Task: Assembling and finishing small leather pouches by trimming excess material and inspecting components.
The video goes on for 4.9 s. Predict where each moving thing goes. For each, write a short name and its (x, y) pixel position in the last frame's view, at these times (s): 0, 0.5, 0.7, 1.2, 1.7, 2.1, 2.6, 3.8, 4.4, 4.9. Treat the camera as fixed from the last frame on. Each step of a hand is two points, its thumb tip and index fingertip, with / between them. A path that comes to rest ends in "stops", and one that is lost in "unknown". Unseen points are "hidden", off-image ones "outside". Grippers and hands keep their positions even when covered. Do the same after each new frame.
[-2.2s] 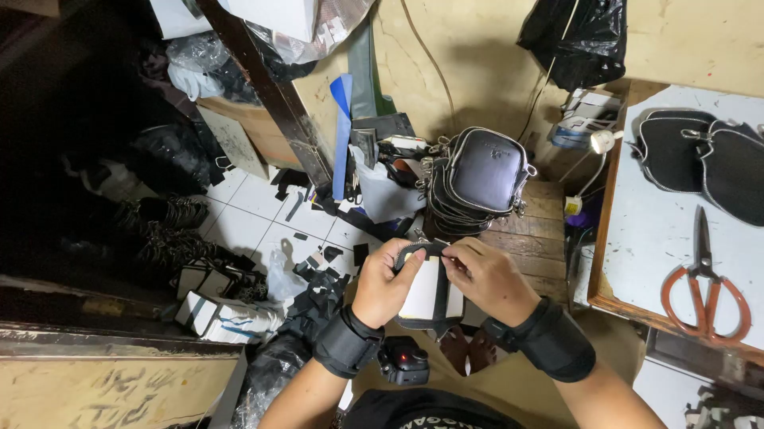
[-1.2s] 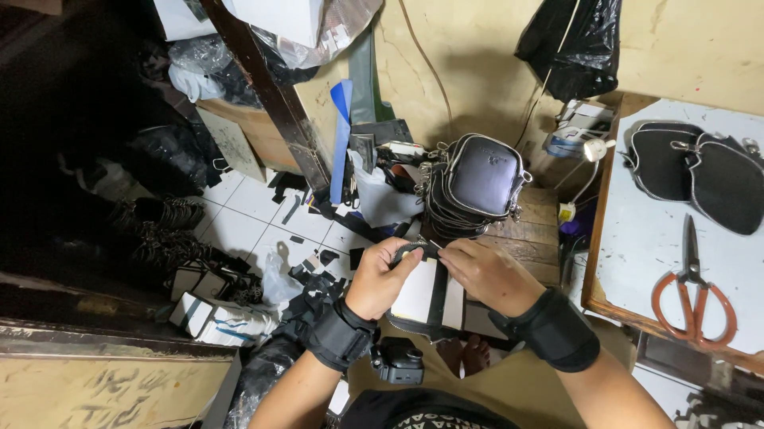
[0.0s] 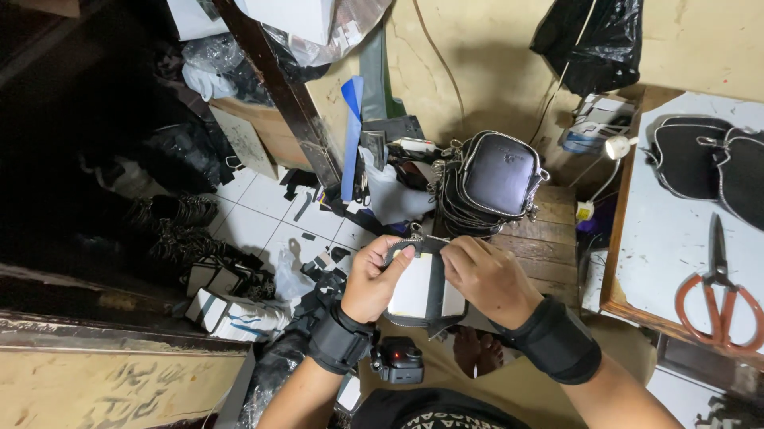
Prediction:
left hand: (411, 244)/(413, 244) (408, 246)/(410, 245) (410, 247)/(412, 246) (420, 249)/(421, 250) (423, 250)/(422, 252) (424, 250)/(425, 251) (424, 250)/(425, 251) (424, 252)/(425, 253) (420, 249)/(423, 253) (419, 248)/(422, 252)

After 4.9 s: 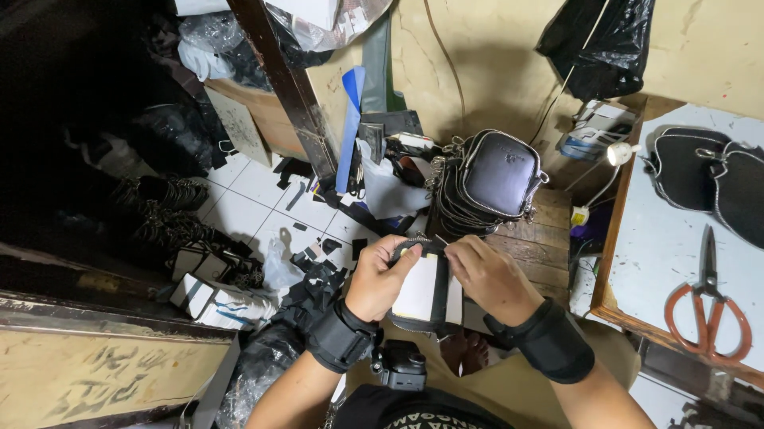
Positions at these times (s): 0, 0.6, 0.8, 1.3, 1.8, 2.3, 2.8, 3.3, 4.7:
right hand: (450, 256)/(446, 251) (445, 262)/(442, 265) (463, 252)/(457, 258) (465, 238)/(455, 229) (457, 259)/(442, 256) (451, 254)/(446, 252) (449, 252)/(449, 251) (450, 255)/(450, 257) (451, 254)/(451, 258)

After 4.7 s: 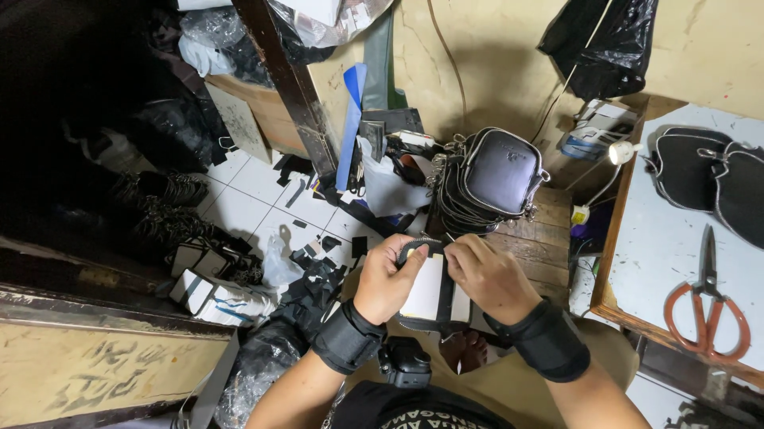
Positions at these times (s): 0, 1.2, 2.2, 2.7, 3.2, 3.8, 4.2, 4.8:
black leather pouch panel with zipper and white backing: (432, 287) (432, 289) (432, 289) (433, 291) (433, 292) (411, 277) (422, 282) (423, 273)
left hand: (426, 246)/(428, 248) (425, 245)/(426, 251) (427, 247)/(427, 251) (424, 247)/(425, 250) (422, 248)/(422, 249) (382, 239)/(387, 246) (394, 242)/(399, 243) (394, 239)/(398, 242)
right hand: (452, 253)/(453, 257) (456, 257)/(449, 252) (455, 256)/(453, 253) (459, 255)/(455, 254) (456, 255)/(454, 254) (552, 257)/(554, 242) (674, 287)/(689, 272) (707, 308)/(711, 300)

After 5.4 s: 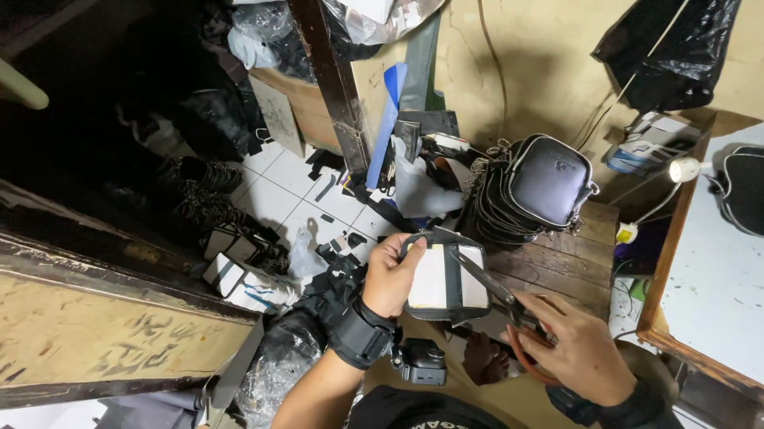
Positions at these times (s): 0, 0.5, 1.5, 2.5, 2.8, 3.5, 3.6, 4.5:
black leather pouch panel with zipper and white backing: (445, 278) (445, 277) (442, 277) (442, 281) (442, 282) (444, 281) (441, 278) (431, 293)
orange-handled scissors: (509, 304) (499, 292) (509, 287) (508, 290) (506, 291) (511, 292) (529, 282) (521, 295)
right hand: (520, 334)/(515, 288) (497, 320)/(501, 281) (510, 326)/(509, 283) (512, 326)/(509, 285) (508, 325)/(505, 285) (514, 326)/(512, 288) (528, 320)/(529, 279) (526, 335)/(519, 286)

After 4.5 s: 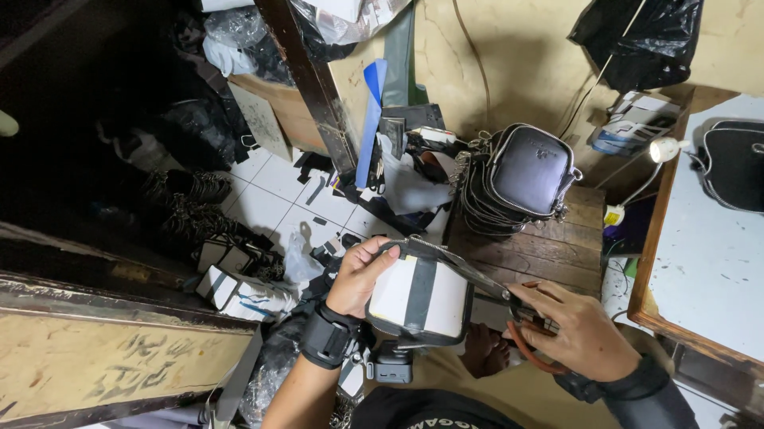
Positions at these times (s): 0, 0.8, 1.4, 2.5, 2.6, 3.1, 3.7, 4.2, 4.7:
black leather pouch panel with zipper and white backing: (420, 294) (418, 301) (418, 302) (441, 253) (442, 251) (452, 237) (437, 225) (434, 227) (437, 233)
orange-handled scissors: (506, 294) (502, 298) (504, 297) (506, 244) (512, 233) (572, 238) (720, 285) (739, 283) (739, 283)
left hand: (397, 250)/(400, 252) (401, 254)/(409, 252) (400, 254)/(406, 251) (402, 219)/(412, 223) (401, 216)/(411, 221) (432, 254)/(427, 240) (423, 245)/(417, 224) (421, 242)/(415, 223) (422, 244)/(417, 239)
right hand: (520, 330)/(510, 280) (522, 330)/(508, 285) (526, 328)/(511, 284) (483, 271)/(496, 246) (483, 263)/(496, 245) (542, 263)/(559, 240) (706, 307)/(726, 285) (563, 279)/(571, 256) (447, 289)/(439, 279)

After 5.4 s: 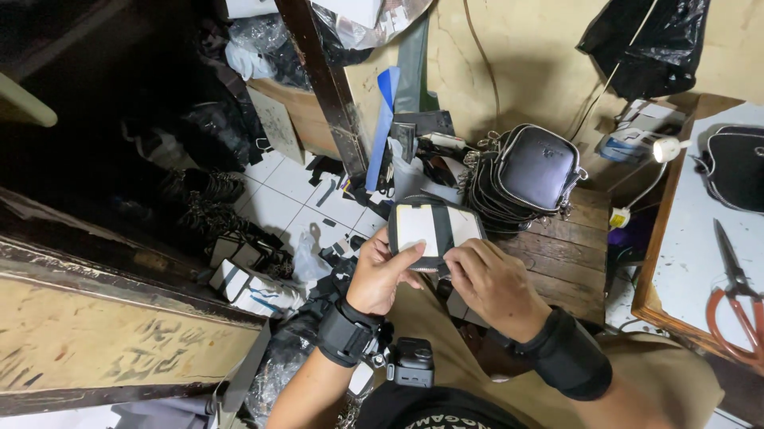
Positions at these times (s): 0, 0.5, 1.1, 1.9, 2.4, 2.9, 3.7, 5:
black leather pouch panel with zipper and white backing: (437, 235) (439, 231) (437, 228) (440, 230) (437, 232) (437, 229) (461, 271) (459, 274)
left hand: (423, 245)/(417, 237) (424, 245)/(418, 235) (425, 246)/(418, 232) (426, 243)/(419, 236) (422, 242)/(415, 235) (420, 247)/(414, 236) (417, 235)/(408, 232) (442, 260)/(440, 255)
right hand: (451, 257)/(445, 257) (458, 257)/(453, 255) (462, 265)/(461, 258) (468, 261)/(465, 257) (477, 264)/(475, 256) (466, 264)/(467, 265) (486, 249)/(485, 243) (481, 277)/(465, 268)

